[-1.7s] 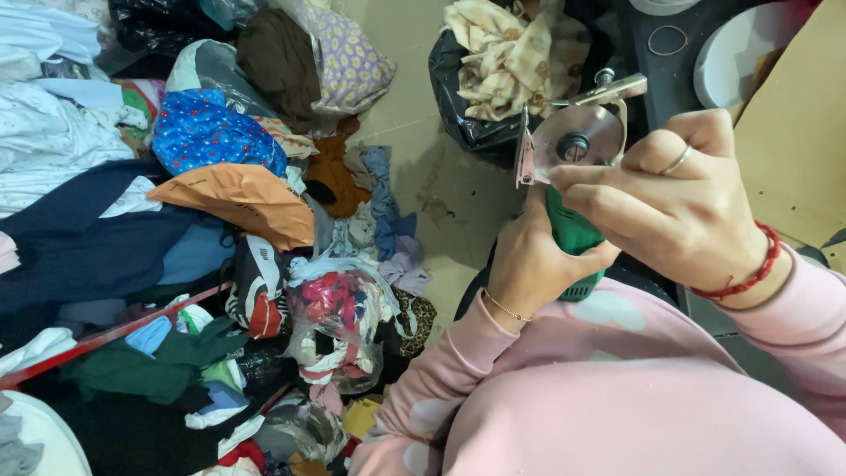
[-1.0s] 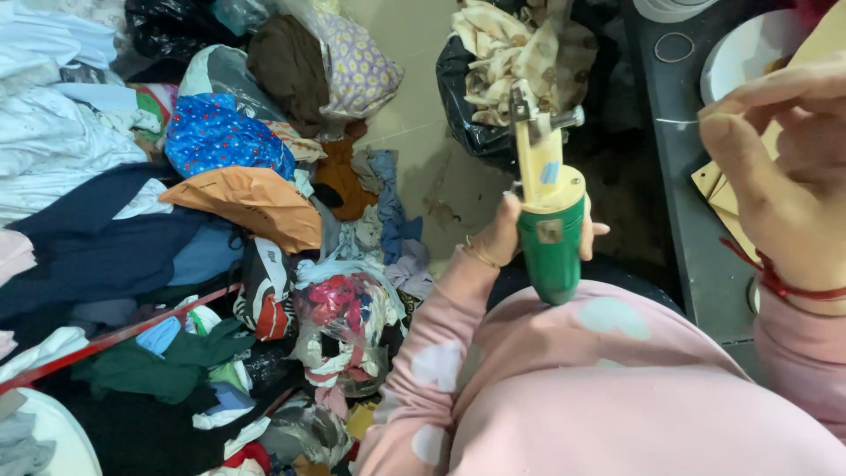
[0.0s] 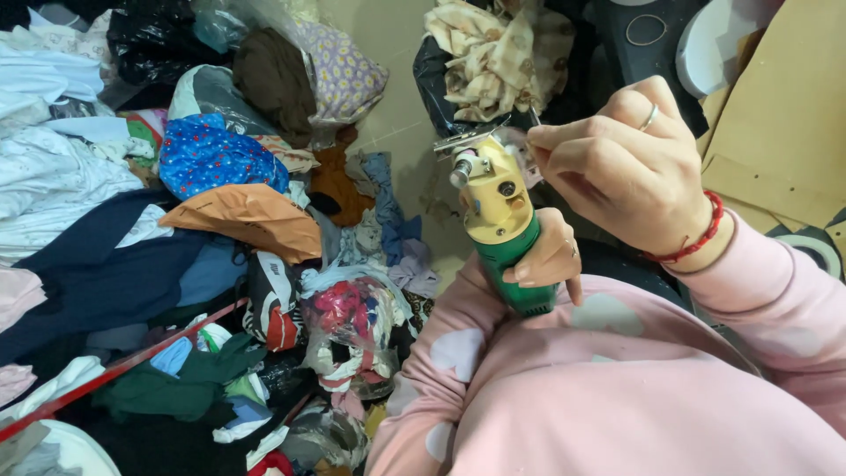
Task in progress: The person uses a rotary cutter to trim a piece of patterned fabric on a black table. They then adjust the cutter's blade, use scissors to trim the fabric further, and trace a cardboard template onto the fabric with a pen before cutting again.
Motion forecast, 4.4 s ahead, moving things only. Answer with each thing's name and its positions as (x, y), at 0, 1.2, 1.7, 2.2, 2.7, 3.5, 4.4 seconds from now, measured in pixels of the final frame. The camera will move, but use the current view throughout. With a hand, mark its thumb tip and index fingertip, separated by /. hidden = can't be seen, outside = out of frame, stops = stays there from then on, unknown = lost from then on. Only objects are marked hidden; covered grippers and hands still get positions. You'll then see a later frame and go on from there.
green electric rotary cutter: (502, 225) (506, 223) (507, 222) (518, 224) (512, 226) (519, 225) (519, 204)
small white fabric scrap: hidden hidden hidden hidden (549, 162) (557, 152) (552, 119)
left hand: (501, 235)/(513, 275) (516, 216)/(523, 273) (499, 204)/(522, 268) (490, 192)/(534, 272) (468, 185)/(529, 270) (524, 209)/(530, 271) (485, 157)/(553, 218)
right hand: (543, 153)/(559, 161) (573, 167)/(568, 164) (586, 171)/(580, 175) (591, 171)/(600, 178) (560, 179)/(609, 221) (591, 147)/(632, 192) (626, 106)/(626, 86)

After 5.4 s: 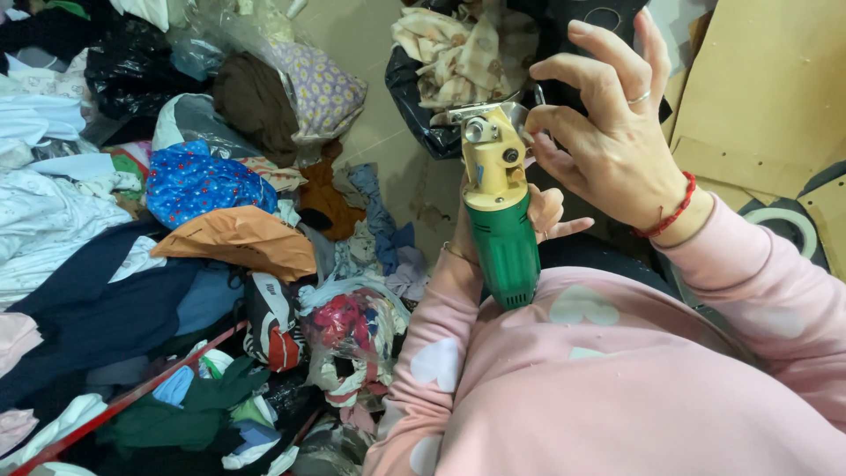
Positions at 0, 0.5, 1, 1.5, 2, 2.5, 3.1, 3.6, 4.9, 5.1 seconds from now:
green electric rotary cutter: (498, 206) (488, 207) (473, 221) (475, 216) (462, 227) (482, 209) (513, 188) (503, 188) stops
thin metal pin: hidden hidden hidden hidden hidden hidden (604, 44) (543, 149) (526, 130) (525, 147)
small white fabric scrap: (526, 124) (562, 78) hidden hidden hidden hidden hidden hidden hidden hidden
left hand: (481, 158)/(525, 221) (501, 180)/(511, 223) (488, 216)/(493, 242) (462, 216)/(504, 233) (452, 222)/(481, 255) (480, 188)/(508, 229) (494, 201)/(523, 172) (556, 204)/(507, 166) (549, 196)/(490, 155) (549, 196)/(488, 153)
right hand: (535, 137)/(540, 130) (597, 86)/(596, 77) (635, 40)/(633, 4) (630, 83)/(634, 74) (641, 70)/(640, 70) (540, 137)/(551, 131) (631, 88)/(642, 81) (565, 152)/(583, 148) (545, 140)/(569, 154) (546, 150)/(567, 162)

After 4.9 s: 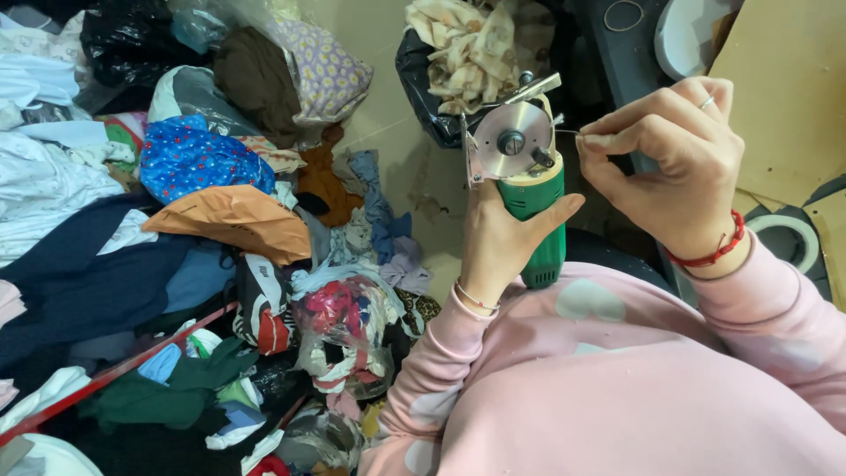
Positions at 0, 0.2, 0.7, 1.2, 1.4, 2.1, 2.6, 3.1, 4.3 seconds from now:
green electric rotary cutter: (529, 185) (530, 186) (529, 183) (528, 180) (526, 178) (522, 175) (529, 179) (526, 176) (552, 304)
thin metal pin: (566, 131) (562, 149) (560, 153) (548, 170) (540, 171) (510, 174) (563, 128) (548, 154) (667, 264)
left hand: (578, 202)/(518, 156) (578, 201)/(516, 153) (576, 202)/(527, 164) (571, 200)/(520, 155) (565, 200)/(482, 135) (563, 198)/(514, 164) (578, 199)/(503, 136) (566, 197)/(525, 160) (611, 343)/(575, 261)
right hand: (584, 143)/(610, 159) (583, 153)/(607, 167) (580, 159)/(605, 166) (569, 169)/(590, 179) (543, 177)/(559, 182) (533, 180)/(545, 183) (584, 139)/(609, 153) (562, 163)/(585, 168) (687, 276)/(706, 259)

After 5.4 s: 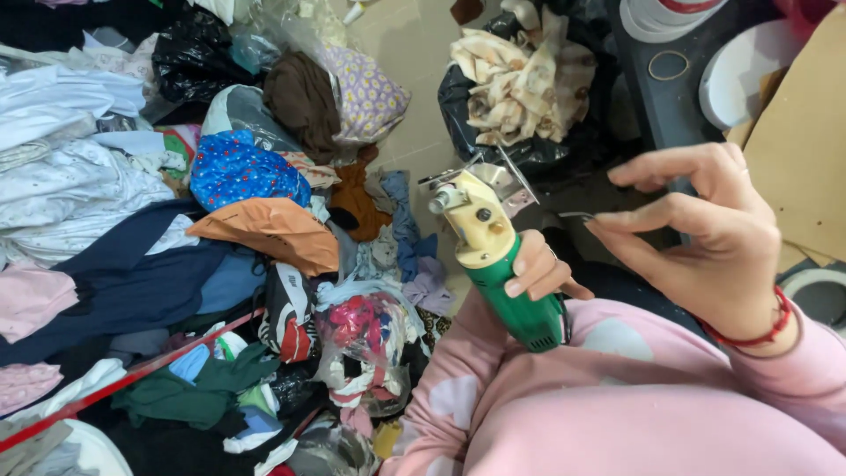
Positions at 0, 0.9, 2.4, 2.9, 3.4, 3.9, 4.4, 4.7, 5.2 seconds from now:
green electric rotary cutter: (492, 258) (502, 261) (700, 303) outside outside outside outside outside outside
thin metal pin: (574, 214) (486, 172) hidden hidden hidden hidden hidden hidden hidden
left hand: (489, 245)/(511, 271) (490, 241)/(526, 279) (712, 319)/(706, 271) outside outside outside outside outside outside
right hand: (601, 221)/(617, 215) (514, 186)/(512, 182) (749, 264)/(744, 251) outside outside outside outside outside outside

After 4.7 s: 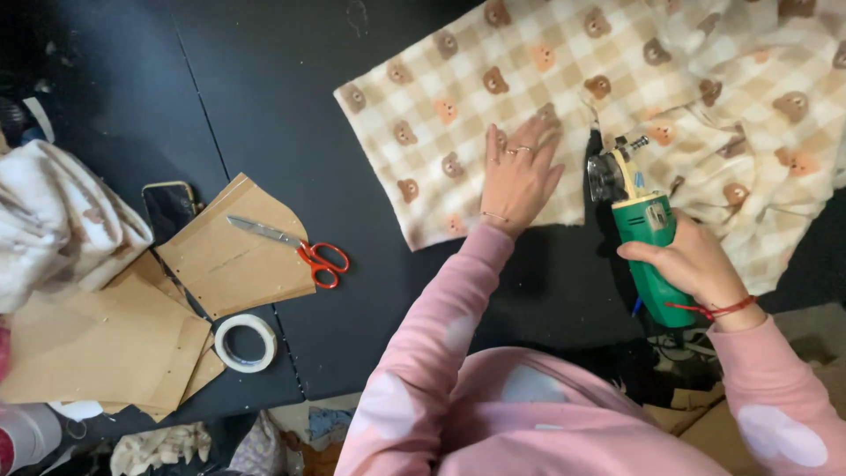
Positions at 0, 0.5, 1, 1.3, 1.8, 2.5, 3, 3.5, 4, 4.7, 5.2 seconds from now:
green electric rotary cutter: (641, 222) (639, 187) (636, 141) (636, 119) (614, 80) (566, 29) (600, 42) (635, 279) (616, 416) (488, 467) (482, 458)
bear-print fabric piece: (463, 132) (464, 137) (461, 136) (457, 134) (455, 129) (457, 126) (464, 121) (456, 180) (480, 329) (459, 352) (452, 369)
left hand: (562, 177)/(561, 143) (570, 150)/(529, 89) (570, 146)/(527, 86) (569, 146)/(528, 84) (569, 143)/(528, 80) (567, 140)/(525, 77) (500, 230)/(495, 183) (423, 266)/(429, 255) (492, 399)/(498, 382) (426, 403)/(443, 396) (423, 408)/(441, 405)
right hand: (622, 254)/(642, 233) (614, 199)/(635, 184) (610, 159)/(634, 145) (611, 144)/(633, 123) (593, 113)/(617, 90) (540, 57)/(567, 42) (595, 80)/(568, 62) (626, 308)/(606, 275) (593, 440)/(596, 416) outside/(488, 453) (460, 469)/(482, 442)

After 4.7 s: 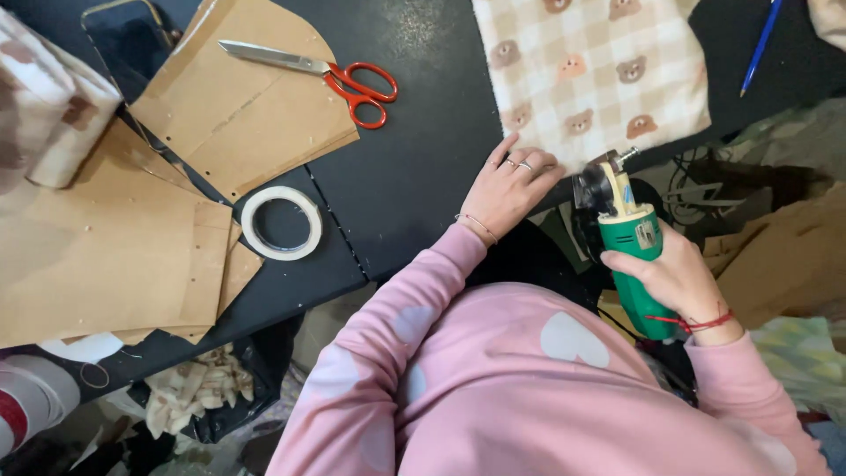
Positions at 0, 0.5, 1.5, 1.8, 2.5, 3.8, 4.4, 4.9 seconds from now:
green electric rotary cutter: (629, 238) (624, 222) (618, 132) (608, 103) (582, 17) (541, 142) (602, 211) outside
bear-print fabric piece: (595, 73) (595, 88) (598, 47) (606, 34) outside (466, 20) (460, 97) (434, 88)
narrow bear-print fabric strip: hidden hidden (533, 92) (530, 85) (524, 60) hidden hidden hidden
left hand: (539, 184)/(561, 168) (539, 187)/(564, 175) (536, 178)/(559, 170) (534, 178)/(556, 171) (534, 175)/(555, 170) (241, 297)/(238, 290) (373, 77)/(365, 72) (353, 127)/(326, 93)
right hand: (608, 258)/(623, 228) (602, 240)/(617, 212) (592, 158)/(608, 129) (584, 133)/(599, 105) (559, 51)/(579, 41) (561, 165)/(552, 106) (609, 261)/(610, 195) (665, 46)/outside

